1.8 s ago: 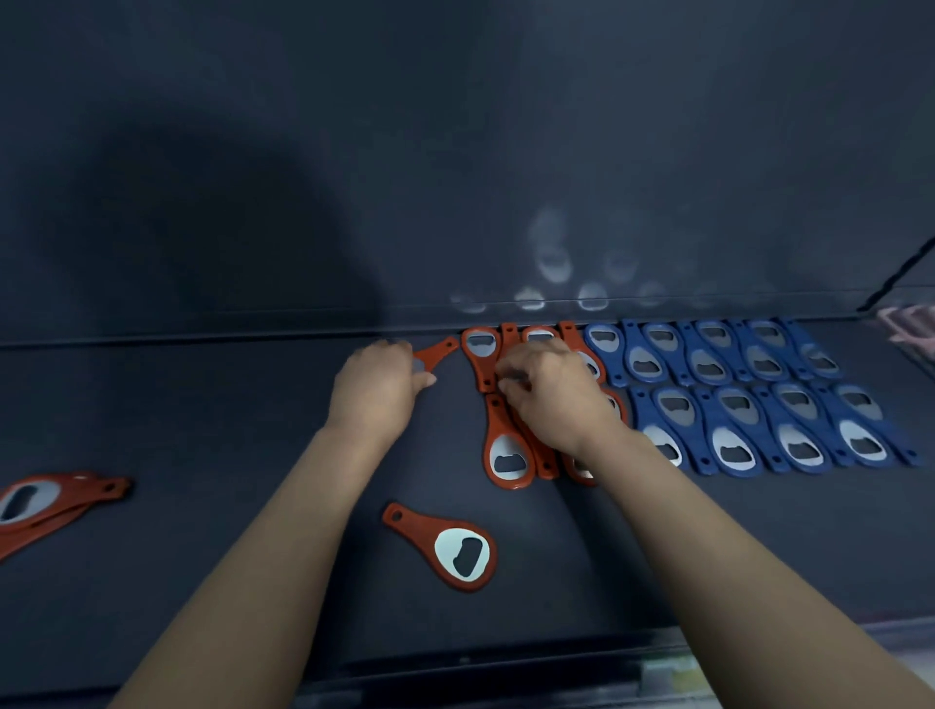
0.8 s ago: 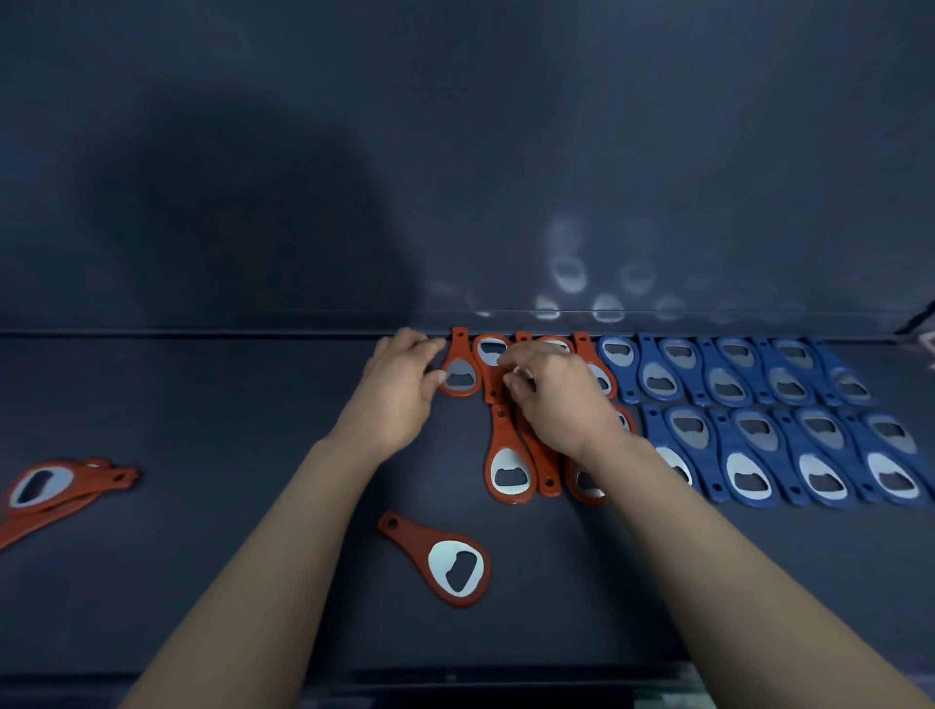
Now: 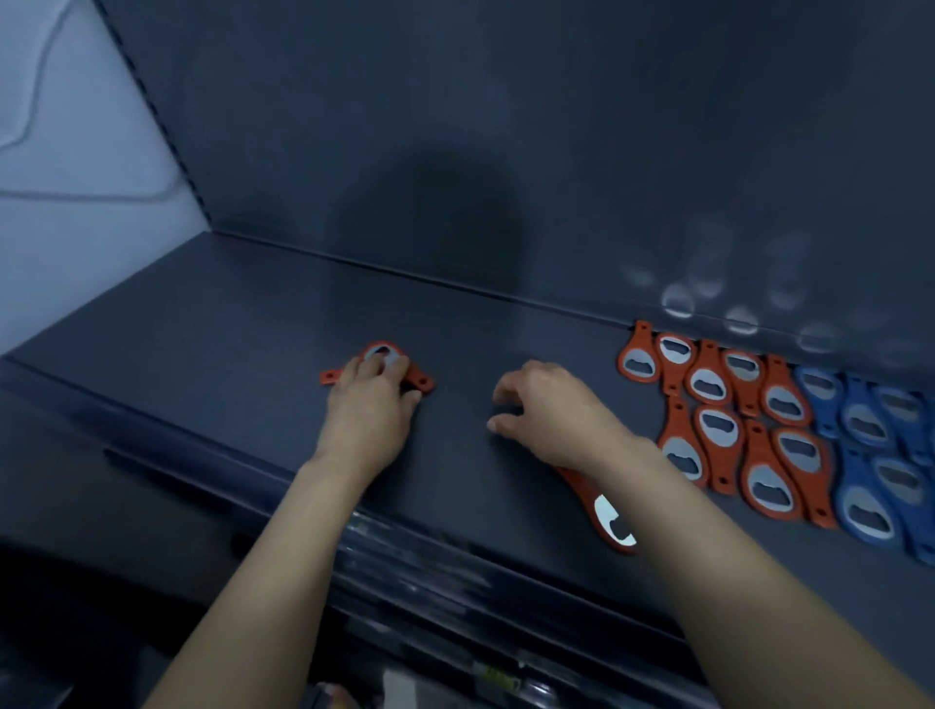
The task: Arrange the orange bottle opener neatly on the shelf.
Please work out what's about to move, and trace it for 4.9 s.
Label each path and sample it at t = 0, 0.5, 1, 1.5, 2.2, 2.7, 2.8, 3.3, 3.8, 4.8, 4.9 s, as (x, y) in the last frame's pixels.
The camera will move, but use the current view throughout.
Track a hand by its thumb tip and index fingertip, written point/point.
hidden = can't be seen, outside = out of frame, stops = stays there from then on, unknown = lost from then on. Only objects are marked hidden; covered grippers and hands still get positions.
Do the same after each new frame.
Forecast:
orange bottle opener: (606, 512) (621, 509) (653, 532) (670, 545) (670, 545) (670, 545) (670, 545) (670, 545) (670, 545) (648, 557) (619, 543)
orange bottle opener: (396, 365) (559, 406) (611, 410) (614, 418) (639, 418) (627, 413) (628, 416) (650, 425) (645, 420) stops
orange bottle opener: (342, 374) hidden hidden hidden (513, 385) (555, 404) (554, 404) (522, 395) (522, 395) (571, 404) (563, 404)
left hand: (414, 387)/(400, 351) (531, 407)/(559, 392) (600, 420)/(594, 411) (594, 414)/(609, 399) (589, 394)/(637, 404) (547, 390)/(556, 388) (546, 386)/(555, 383) (660, 437)/(642, 401) (640, 428)/(646, 391) (565, 408)/(560, 406) (558, 405)/(553, 404)
right hand: (485, 419)/(495, 401) (603, 484)/(613, 462) (631, 499)/(665, 500) (635, 501)/(662, 501) (652, 501)/(671, 514) (620, 434)/(624, 406) (619, 427)/(632, 414) (691, 448)/(702, 428) (670, 428)/(684, 415) (599, 531)/(658, 501) (578, 514)/(634, 496)

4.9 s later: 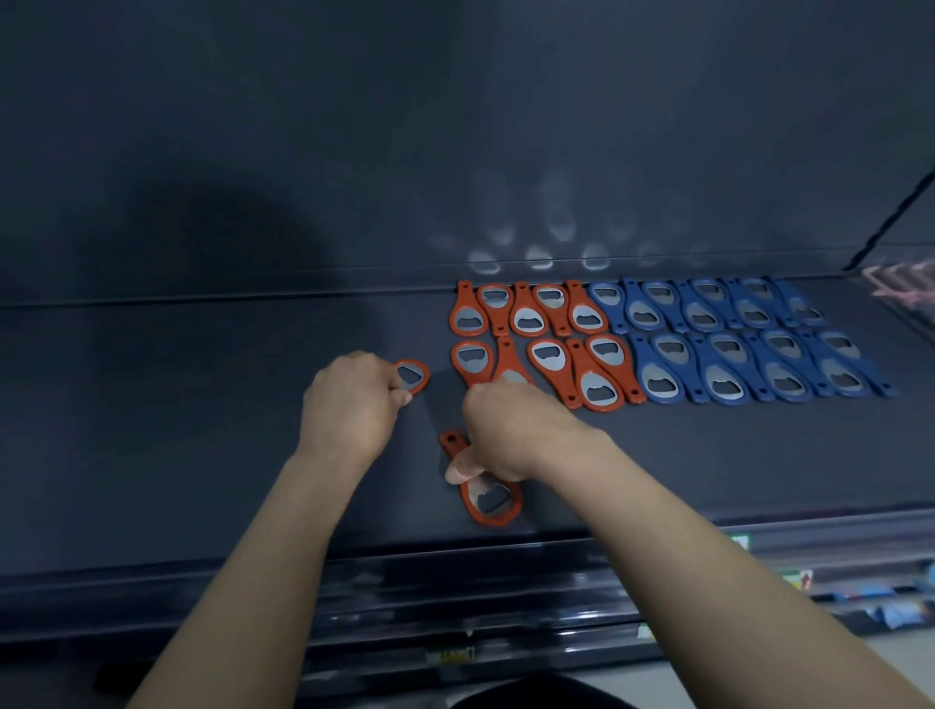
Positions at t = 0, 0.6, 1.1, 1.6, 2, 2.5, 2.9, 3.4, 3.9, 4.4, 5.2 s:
orange bottle opener: (484, 484) (408, 395) (418, 327) (427, 322) (385, 332) (411, 323) (423, 317) (436, 310) stops
orange bottle opener: (408, 379) (362, 363) (368, 364) (397, 373) (378, 380) (388, 390) (417, 383) (431, 376) (418, 380) (424, 392) (449, 389)
left hand: (404, 381)/(401, 382) (341, 376)/(364, 360) (356, 374)/(373, 346) (399, 383)/(407, 357) (383, 394)/(386, 365) (388, 372)/(396, 347) (418, 365)/(426, 327) (434, 369)/(417, 311) (408, 376)/(404, 356) (441, 394)/(401, 402) (438, 366)/(444, 338)
right hand: (448, 474)/(487, 438) (406, 379)/(398, 365) (411, 317)/(418, 310) (420, 309)/(420, 298) (409, 323)/(363, 311) (463, 321)/(446, 321) (488, 313)/(474, 310) (468, 336)/(470, 302) (470, 343)/(471, 307) (471, 341)/(471, 311) (474, 336)/(474, 306)

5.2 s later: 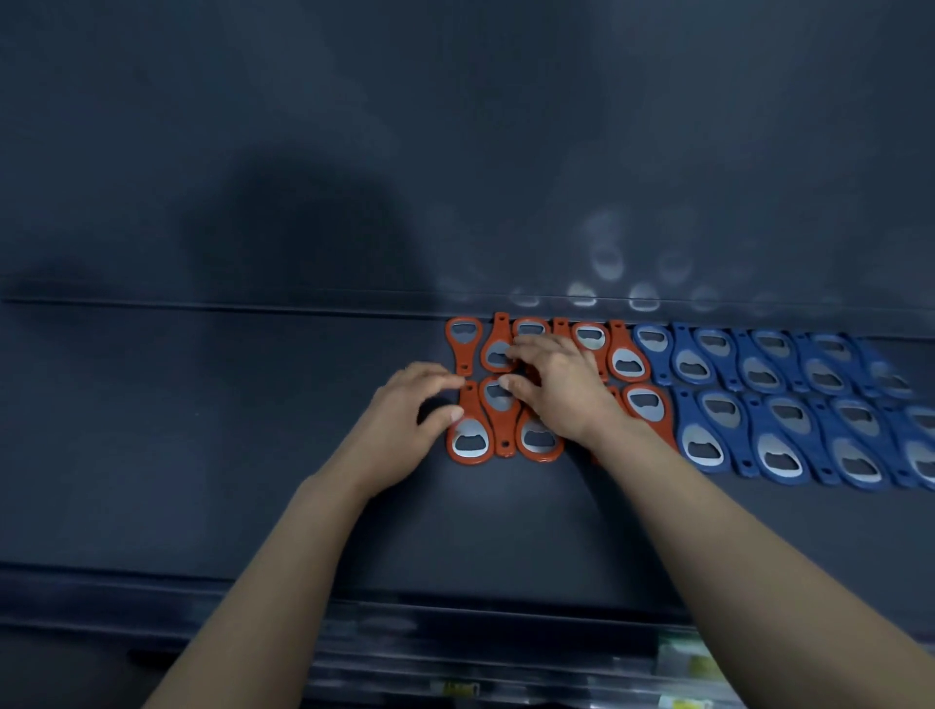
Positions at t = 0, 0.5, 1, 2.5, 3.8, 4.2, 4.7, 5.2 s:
left hand: (460, 403)/(469, 374) (472, 354)/(480, 339) (474, 342)/(486, 323) (666, 462)/(673, 433) (713, 494)/(710, 453) (702, 486)/(706, 455) (847, 483)/(845, 447) (844, 493)/(851, 454)
right hand: (502, 373)/(506, 340) (583, 360)/(589, 334) (640, 352)/(628, 340) (755, 460)/(760, 439) (745, 473)/(732, 430) (763, 467)/(752, 435) (926, 477)/(914, 453) (904, 480)/(904, 448)

